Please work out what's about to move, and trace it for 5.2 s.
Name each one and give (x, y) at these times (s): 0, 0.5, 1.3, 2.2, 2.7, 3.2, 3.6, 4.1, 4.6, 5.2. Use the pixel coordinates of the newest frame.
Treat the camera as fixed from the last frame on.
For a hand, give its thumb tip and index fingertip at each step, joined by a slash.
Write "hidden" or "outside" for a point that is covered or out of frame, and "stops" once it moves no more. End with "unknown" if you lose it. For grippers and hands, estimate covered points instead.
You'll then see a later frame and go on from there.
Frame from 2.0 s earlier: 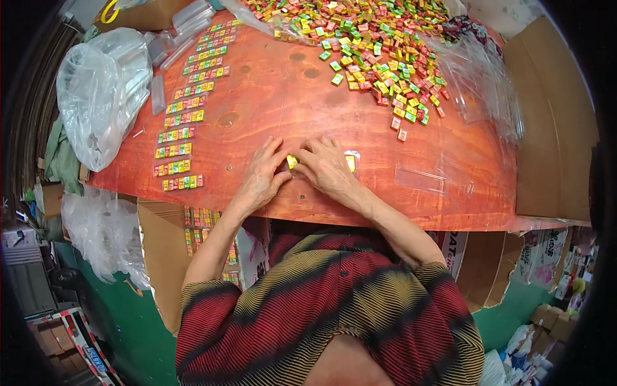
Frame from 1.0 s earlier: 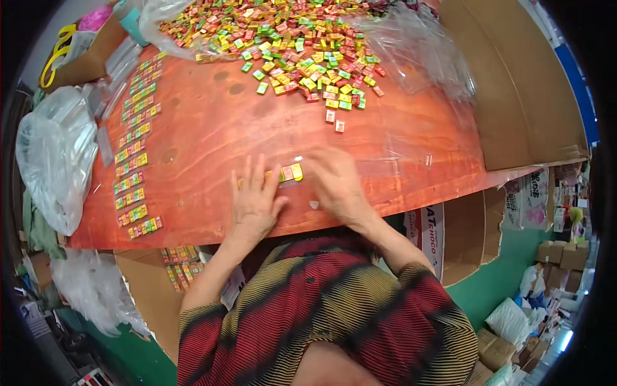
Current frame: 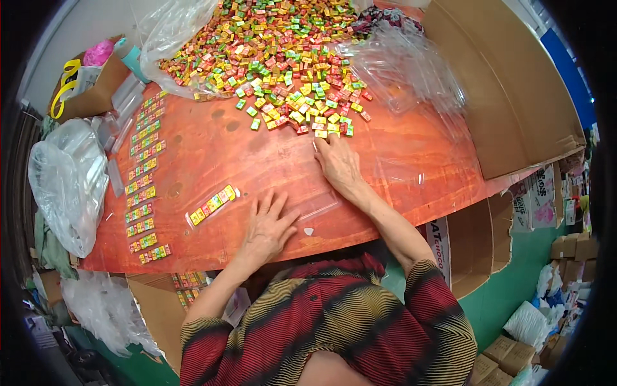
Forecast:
bunch of red and yellow candies: hidden hidden (267, 153) (278, 155) (295, 152) (307, 158) (298, 162) (302, 163) (302, 161) (299, 165)
left hand: (295, 228)/(297, 210) (286, 155)/(289, 135) (264, 159)/(263, 149) (283, 169)/(281, 147) (301, 161)/(297, 144) (308, 169)/(308, 149) (302, 174)/(297, 156) (302, 175)/(298, 158) (301, 169)/(296, 153) (296, 174)/(294, 157)
right hand: (320, 155)/(321, 141) (302, 151)/(294, 139) (296, 148)/(293, 143) (296, 152)/(289, 144) (317, 150)/(321, 144) (319, 164)/(313, 148) (319, 151)/(312, 144) (330, 158)/(333, 146) (329, 157)/(327, 151) (312, 174)/(312, 161)

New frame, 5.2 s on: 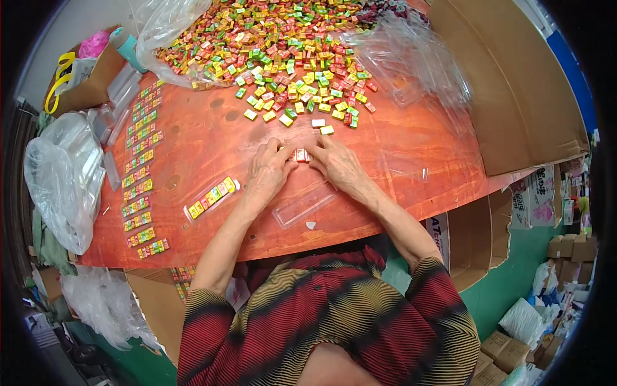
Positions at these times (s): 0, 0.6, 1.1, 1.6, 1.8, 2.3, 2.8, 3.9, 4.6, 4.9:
clear plastic tray: (305, 204) (298, 203) (299, 204) (312, 195) (312, 195) (312, 193) hidden (192, 205) stops
clear plastic tray: hidden hidden hidden hidden hidden hidden (298, 209) (299, 190) stops
bunch of red and yellow candies: (301, 155) (301, 202) (302, 202) (312, 195) (314, 193) (312, 193) hidden (190, 206) stops
left hand: (298, 165)/(296, 147) (306, 217)/(298, 198) (309, 225)/(292, 194) (287, 215)/(276, 190) (287, 216)/(276, 192) (286, 218)/(279, 191) (304, 229)/(294, 196) (237, 182)/(230, 162) (278, 152)/(275, 130) (271, 150)/(272, 128)
right hand: (314, 165)/(314, 152) (326, 205)/(319, 189) (328, 210)/(320, 187) (304, 213)/(298, 201) (293, 217)/(289, 207) (295, 213)/(293, 205) (306, 222)/(300, 192) (340, 134)/(344, 116) (315, 129)/(312, 120) (288, 138)/(285, 125)

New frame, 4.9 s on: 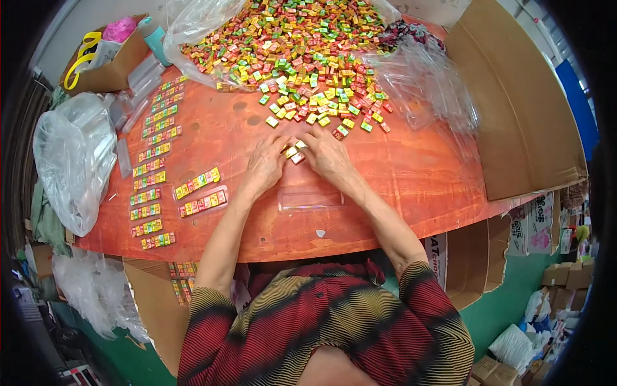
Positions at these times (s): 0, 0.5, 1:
left hand: (286, 159)/(290, 137) (286, 164)/(289, 148) (294, 171)/(294, 156)
right hand: (304, 149)/(303, 136) (304, 155)/(296, 144) (320, 162)/(320, 156)

